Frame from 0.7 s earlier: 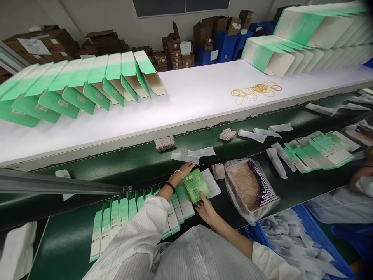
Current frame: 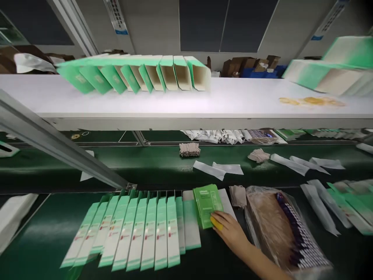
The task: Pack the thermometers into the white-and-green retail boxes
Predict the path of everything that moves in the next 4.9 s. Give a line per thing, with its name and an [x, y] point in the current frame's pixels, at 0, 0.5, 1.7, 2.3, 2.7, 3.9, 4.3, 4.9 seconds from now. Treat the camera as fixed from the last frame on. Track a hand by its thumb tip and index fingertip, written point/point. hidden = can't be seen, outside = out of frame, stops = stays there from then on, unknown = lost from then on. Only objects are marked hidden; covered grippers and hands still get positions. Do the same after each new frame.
green manual: [209, 204] outside [248, 256] [259, 262] [254, 260] [257, 253] [252, 250] [276, 277]
white instruction leaflet: hidden [250, 253] outside [259, 273] [257, 276] [263, 270] [260, 273] outside
grey cloth pouch: hidden hidden hidden [242, 199] [240, 196] [245, 246] [241, 246] [279, 277]
thermometer in white sleeve: [209, 170] [209, 170] [209, 170] [209, 170] [209, 170] [209, 170] [259, 162] [263, 237]
right hand: [214, 225]/[207, 217] outside unknown

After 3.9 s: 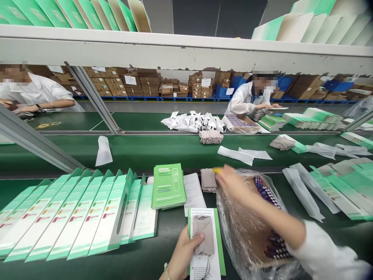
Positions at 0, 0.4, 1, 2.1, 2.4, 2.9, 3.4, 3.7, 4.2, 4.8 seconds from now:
green manual: [219, 245] [213, 241] [231, 272] [187, 243] [194, 234] [208, 231] [222, 232] [224, 225] [217, 225] [233, 215]
white instruction leaflet: [206, 257] [200, 261] outside [187, 233] hidden hidden hidden hidden hidden hidden
grey cloth pouch: [203, 235] [197, 235] [231, 270] hidden hidden hidden hidden hidden hidden hidden
thermometer in white sleeve: [235, 155] [235, 145] [228, 229] [202, 254] [207, 251] [224, 231] [236, 246] [230, 239] [223, 240] [239, 229]
white-and-green retail box: [111, 212] [111, 212] [111, 212] [111, 212] [111, 212] [111, 212] [111, 212] [111, 212] [127, 201] [119, 210]
left hand: [205, 231]/[202, 223] [199, 232]/[197, 224] [235, 278]/[239, 259] [196, 231]/[199, 220] [200, 230]/[197, 214] [216, 239]/[204, 208] [196, 245]/[192, 218] [101, 246]/[107, 235] [134, 218]/[133, 202] [110, 257]/[103, 229]
right hand: [217, 177]/[213, 173] [228, 142]/[231, 141] [220, 183]/[226, 186] [201, 226]/[203, 203] [205, 226]/[204, 206] [209, 236]/[214, 207] [231, 221]/[233, 205] [234, 212]/[233, 200] [224, 212]/[224, 199] [242, 202]/[238, 194]

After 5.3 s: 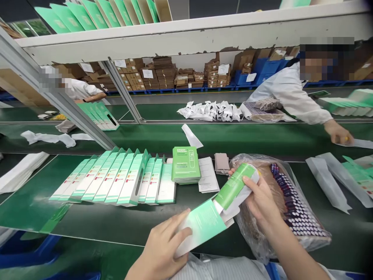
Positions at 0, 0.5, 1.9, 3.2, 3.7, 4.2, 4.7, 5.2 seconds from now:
green manual: [234, 187] [233, 186] [204, 210] hidden hidden hidden hidden hidden
thermometer in white sleeve: [239, 198] [240, 197] [205, 210] hidden hidden [221, 212] hidden hidden
white-and-green retail box: [200, 226] [207, 219] hidden hidden hidden [222, 210] [223, 208] [229, 211]
pair of purple batteries: hidden hidden hidden [272, 221] [263, 219] [232, 219] [222, 210] hidden
left hand: [178, 244]/[189, 233] [191, 235]/[195, 231] unknown
right hand: [241, 176]/[243, 167] [237, 182]/[242, 167] [219, 228]/[209, 220] [273, 221]/[274, 224] [263, 214]/[263, 217] [238, 220]/[236, 216] [239, 208]/[239, 192] [234, 206]/[229, 204]

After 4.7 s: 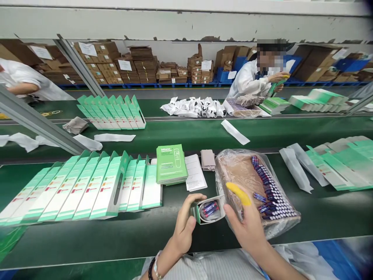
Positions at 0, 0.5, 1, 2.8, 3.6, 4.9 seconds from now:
white-and-green retail box: [210, 210] [216, 213] [212, 211] [219, 125] [280, 118] [280, 118]
green manual: hidden hidden hidden [168, 163] [181, 184] [188, 199]
white instruction leaflet: hidden hidden hidden [192, 173] [229, 193] [204, 214]
left hand: [194, 217]/[203, 197] [210, 224]/[212, 218] [211, 222]/[213, 220] [169, 200]/[172, 194] [173, 190]/[168, 177] [198, 201]/[202, 195]
right hand: [226, 205]/[225, 189] [221, 204]/[216, 203] [221, 218]/[214, 204] [216, 130]/[216, 128] [243, 208]/[230, 193] [209, 157]/[209, 150]

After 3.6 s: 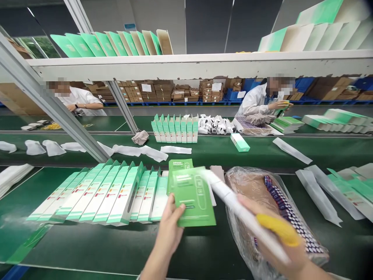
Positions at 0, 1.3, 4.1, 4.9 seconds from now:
green manual: [192, 198] [198, 215] [157, 226] [162, 226]
white instruction leaflet: [239, 210] [213, 233] [182, 247] [187, 246]
grey cloth pouch: [217, 172] [217, 175] [178, 235] [183, 233]
bundle of grey pouches: [140, 138] [140, 138] [222, 205] [224, 202]
left hand: [184, 202]/[180, 190] [208, 217]/[212, 212] [174, 230]/[168, 225] [182, 226]/[176, 223]
right hand: [254, 228]/[239, 210] [219, 173]/[219, 166] [235, 216]/[222, 192] [230, 213]/[219, 188]

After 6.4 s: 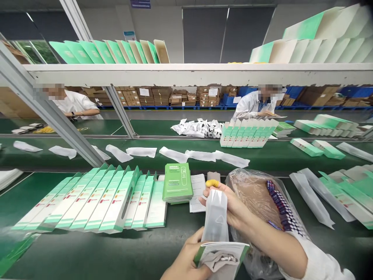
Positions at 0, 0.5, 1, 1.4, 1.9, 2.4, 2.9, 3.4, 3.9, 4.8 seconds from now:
green manual: [200, 255] [192, 245] [186, 222] [191, 225] [212, 218] [202, 226] [209, 227] [210, 228] [210, 225] [213, 206]
white instruction leaflet: [223, 259] [212, 262] [194, 249] hidden hidden hidden hidden hidden hidden hidden
grey cloth pouch: [221, 258] [211, 251] hidden hidden hidden hidden hidden hidden hidden hidden
thermometer in white sleeve: [216, 216] [205, 201] [173, 234] [178, 235] [184, 227] [143, 259] [182, 255] [175, 261] [156, 254] [191, 211]
white-and-green retail box: [38, 202] [38, 202] [38, 202] [38, 202] [38, 202] [38, 202] [40, 207] [61, 194] [106, 208] [193, 236]
left hand: [225, 258]/[230, 254] [208, 247]/[208, 232] [201, 226]/[202, 218] [202, 231]/[195, 209] [205, 253]/[201, 218] [188, 258]/[192, 233] [75, 196]/[71, 196] [54, 199]/[49, 196] unknown
right hand: [209, 187]/[210, 185] [226, 187]/[226, 173] [201, 217]/[203, 201] [204, 216]/[199, 207] [212, 207]/[212, 198] [205, 211]/[202, 205] [211, 210]/[209, 204] [213, 211]/[209, 206] [211, 209]/[207, 205] [216, 197]/[218, 189]

